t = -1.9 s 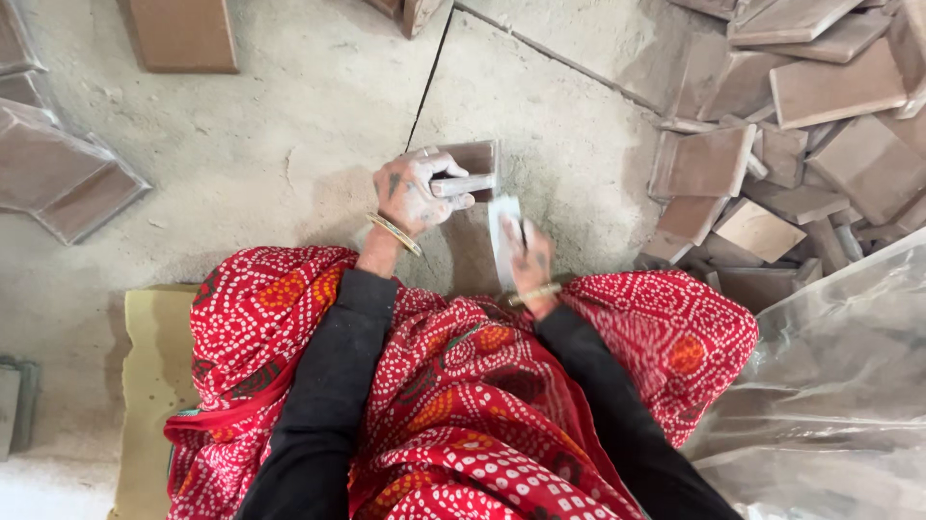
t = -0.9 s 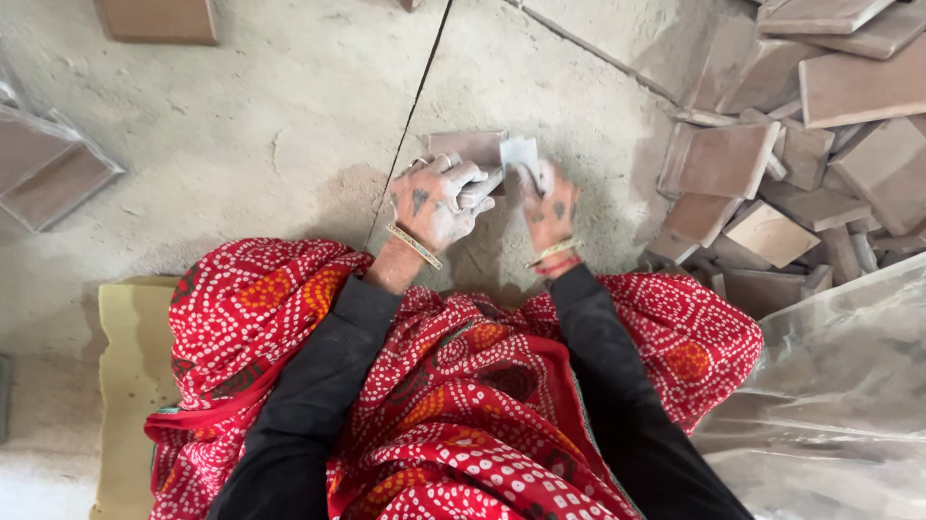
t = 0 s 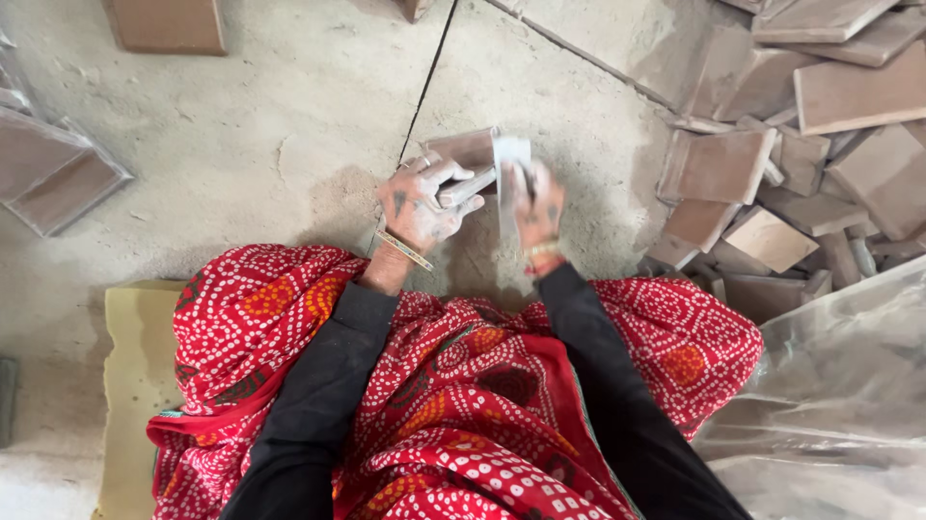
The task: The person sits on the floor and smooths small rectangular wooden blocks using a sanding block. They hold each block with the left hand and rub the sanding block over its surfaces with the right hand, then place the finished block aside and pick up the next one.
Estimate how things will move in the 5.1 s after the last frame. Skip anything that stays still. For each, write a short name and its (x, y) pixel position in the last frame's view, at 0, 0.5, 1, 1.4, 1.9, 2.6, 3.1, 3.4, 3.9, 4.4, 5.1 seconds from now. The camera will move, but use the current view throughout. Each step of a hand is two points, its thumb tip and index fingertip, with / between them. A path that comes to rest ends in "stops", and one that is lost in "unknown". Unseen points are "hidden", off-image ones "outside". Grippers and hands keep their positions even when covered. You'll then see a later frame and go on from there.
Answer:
dusty L-shaped wooden block: (464, 163) (451, 163) (441, 174) (417, 179) (431, 183) (388, 161) (410, 141) (304, 87) (80, 63) (70, 86) (70, 86)
gray sanding block: (511, 176) (493, 172) (526, 233) (480, 217) (478, 167) (506, 223) (497, 227) (500, 224) (499, 226) (498, 231) (492, 239)
brown L-shaped wooden block: (168, 26) (168, 26) (168, 26) (168, 26) (168, 26) (168, 26) (168, 26) (168, 26) (168, 26) (168, 26) outside
left hand: (484, 203)/(487, 179) (466, 198)/(452, 169) (426, 208)/(437, 201) (411, 154)/(376, 137) (422, 161)/(387, 150) (396, 154)/(373, 127) (421, 142)/(395, 122) (299, 87)/(260, 57) (30, 15)/outside (272, 10)/outside (292, 32)/outside
right hand: (518, 163)/(520, 167) (495, 167)/(499, 173) (531, 221)/(530, 225) (483, 207)/(490, 216) (489, 184)/(477, 144) (504, 204)/(514, 213) (486, 215)/(502, 215) (486, 208)/(501, 209) (490, 208)/(504, 212) (487, 209)/(501, 215) (481, 212)/(503, 224)

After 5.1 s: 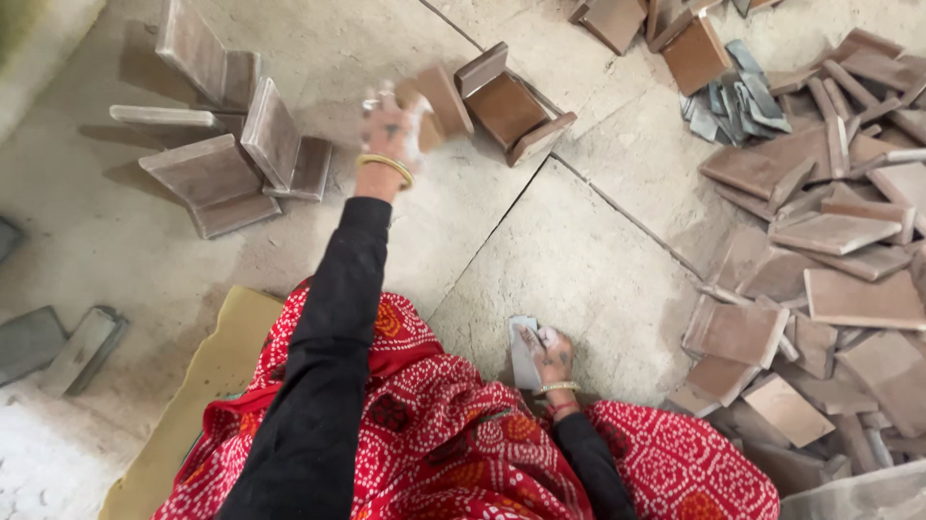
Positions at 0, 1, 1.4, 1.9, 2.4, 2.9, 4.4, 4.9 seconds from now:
gray sanding block: (524, 351) (522, 344) (524, 341) (529, 343) (602, 309) (540, 286) (546, 307) (542, 312)
brown L-shaped wooden block: (431, 108) (493, 170) (495, 198) (512, 272) (540, 279) (505, 294) (499, 281) (503, 286)
left hand: (422, 154)/(427, 93) (473, 180)/(463, 164) (492, 168)/(480, 154) (508, 243)/(505, 230) (548, 278)/(552, 248) (518, 251)/(534, 265) (500, 277)/(497, 239) (451, 272)/(504, 258)
right hand: (520, 324)/(536, 340) (510, 312)/(529, 324) (511, 310)/(530, 321) (518, 317)/(536, 311) (603, 299)/(618, 302) (522, 308)/(531, 280) (546, 308)/(550, 298) (559, 301)/(543, 279)

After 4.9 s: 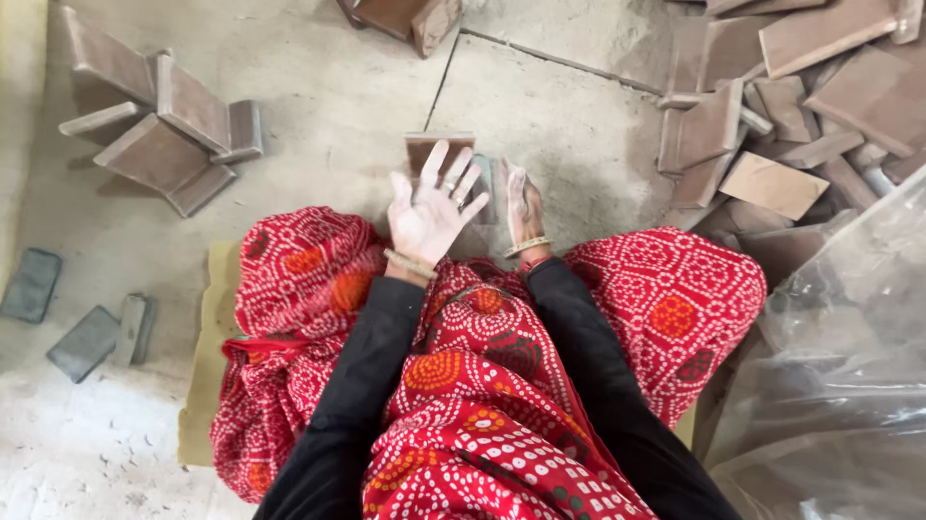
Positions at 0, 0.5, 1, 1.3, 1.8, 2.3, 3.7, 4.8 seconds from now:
left hand: (392, 173)/(446, 148) (583, 179)/(593, 122) (541, 173)/(532, 131) (523, 167)/(540, 173) (478, 168)/(514, 166) (442, 170)/(493, 174) (476, 215)/(495, 205) (485, 238)/(466, 239)
right hand: (514, 170)/(501, 159) (539, 168)/(525, 148) (564, 171)/(560, 149) (539, 179)/(546, 156) (489, 189)/(495, 171) (473, 212)/(487, 177) (503, 203)/(484, 198) (463, 234)/(451, 232)

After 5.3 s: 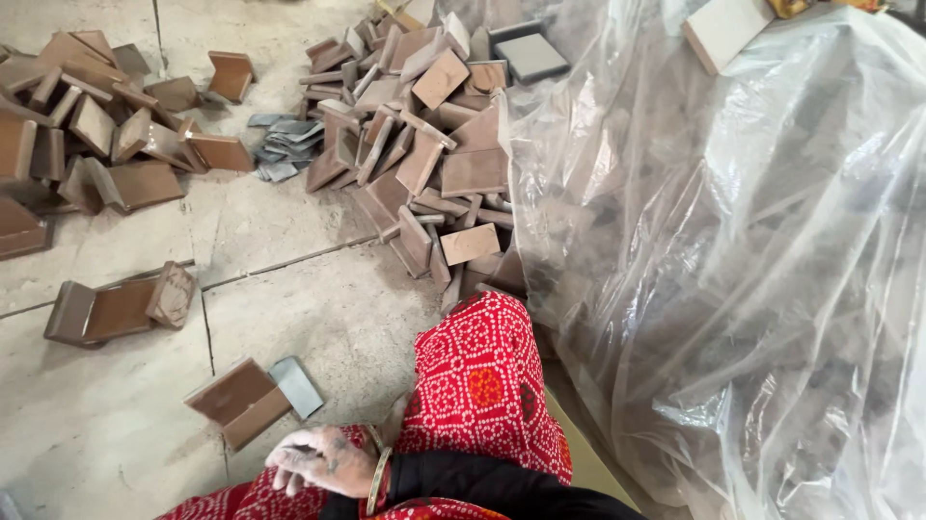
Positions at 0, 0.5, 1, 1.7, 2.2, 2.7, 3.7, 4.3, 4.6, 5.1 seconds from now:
gray sanding block: (297, 387) (297, 387) (297, 387) (291, 379) (301, 374) (283, 360) (236, 372) (217, 386) (310, 346) (271, 351)
brown L-shaped wooden block: (240, 403) (240, 403) (240, 403) (249, 405) (252, 405) (272, 404) (292, 419) (287, 421) (293, 389) (274, 389)
left hand: (341, 403)/(330, 401) (344, 425)/(338, 412) (205, 432)/(218, 438) (219, 393)/(206, 384) (255, 392)/(231, 389) (282, 395)/(266, 381) (303, 397)/(304, 383) (312, 390)/(302, 374) (308, 382)/(293, 371) (291, 383)/(277, 367)
right hand: (282, 458)/(276, 468) (311, 407)/(299, 414) (315, 406)/(311, 385) (313, 412)/(302, 374) (327, 372)/(325, 361) (324, 368)/(320, 361) (290, 392)/(269, 376) (278, 398)/(250, 388) (342, 351)/(330, 344) (302, 377)/(296, 354)

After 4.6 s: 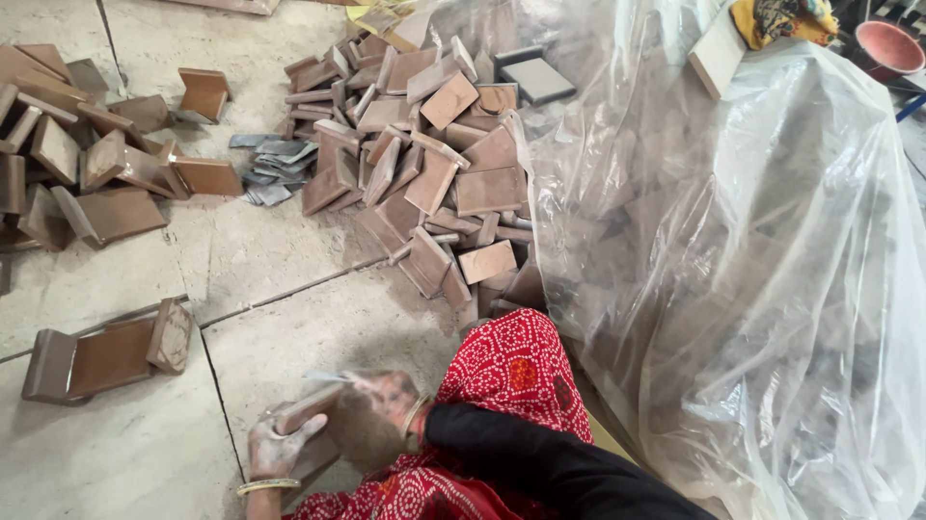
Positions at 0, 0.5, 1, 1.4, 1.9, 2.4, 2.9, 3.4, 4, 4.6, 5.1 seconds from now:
gray sanding block: (336, 378) (311, 386) (317, 383) (317, 390) (327, 384) (309, 404) (302, 415) (303, 431) (371, 356) (330, 405) (335, 401)
brown L-shaped wooden block: (311, 426) (292, 428) (295, 426) (297, 431) (293, 440) (300, 474) (296, 479) (281, 484) (328, 413) (317, 442) (354, 404)
left hand: (320, 417)/(301, 406) (302, 419)/(284, 404) (310, 418)/(294, 400) (297, 425)/(300, 395) (299, 426)/(303, 398) (316, 442)/(316, 408) (298, 439)/(294, 416) (279, 451)/(273, 414) (330, 428)/(330, 391) (339, 416)/(322, 395) (357, 424)/(347, 406)
right hand: (357, 380)/(343, 374) (326, 413)/(318, 388) (338, 407)/(322, 389) (323, 431)/(312, 402) (299, 432)/(289, 398) (281, 451)/(268, 411) (280, 476)/(261, 427) (291, 470)/(266, 433) (363, 371)/(357, 354) (290, 451)/(276, 396) (330, 418)/(312, 387)

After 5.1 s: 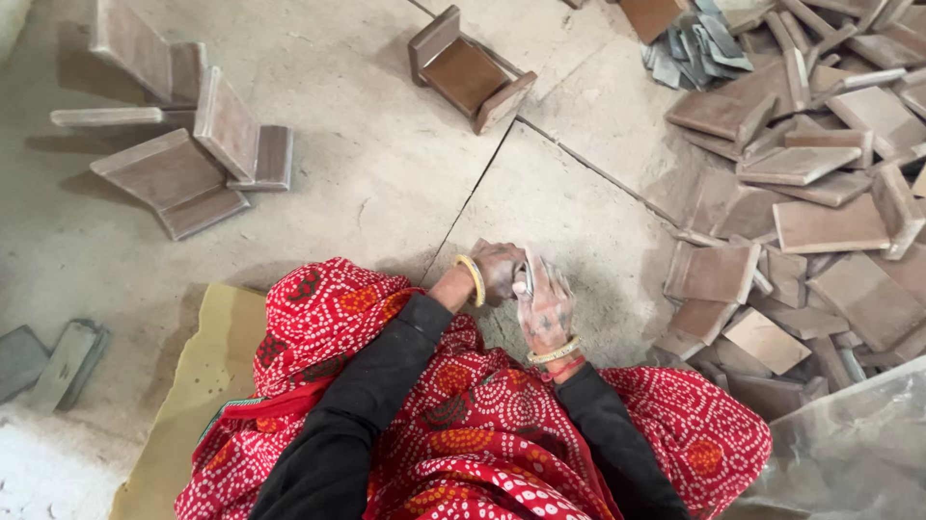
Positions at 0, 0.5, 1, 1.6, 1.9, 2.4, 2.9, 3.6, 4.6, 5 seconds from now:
gray sanding block: (528, 274) (535, 272) (547, 266) (543, 261) (501, 255) (565, 261) (507, 269) (502, 260) (505, 260) (510, 243)
brown L-shaped wooden block: (515, 280) (519, 276) (508, 268) (494, 275) (463, 280) (514, 269) (507, 264) (509, 240) (507, 250) (497, 249)
left hand: (505, 295)/(512, 276) (515, 292)/(510, 275) (516, 277)/(531, 256) (497, 279)/(520, 278) (494, 269)/(498, 246) (520, 283)/(535, 255) (480, 290)/(506, 266) (494, 272)/(511, 245) (489, 288)/(482, 262) (479, 285)/(488, 242)
right hand: (516, 282)/(531, 248) (528, 281)/(538, 248) (517, 264)/(541, 231) (511, 269)/(533, 236) (473, 254)/(496, 217) (564, 264)/(556, 243) (493, 277)/(508, 245) (512, 278)/(524, 241) (508, 280)/(524, 238) (501, 274)/(511, 249)

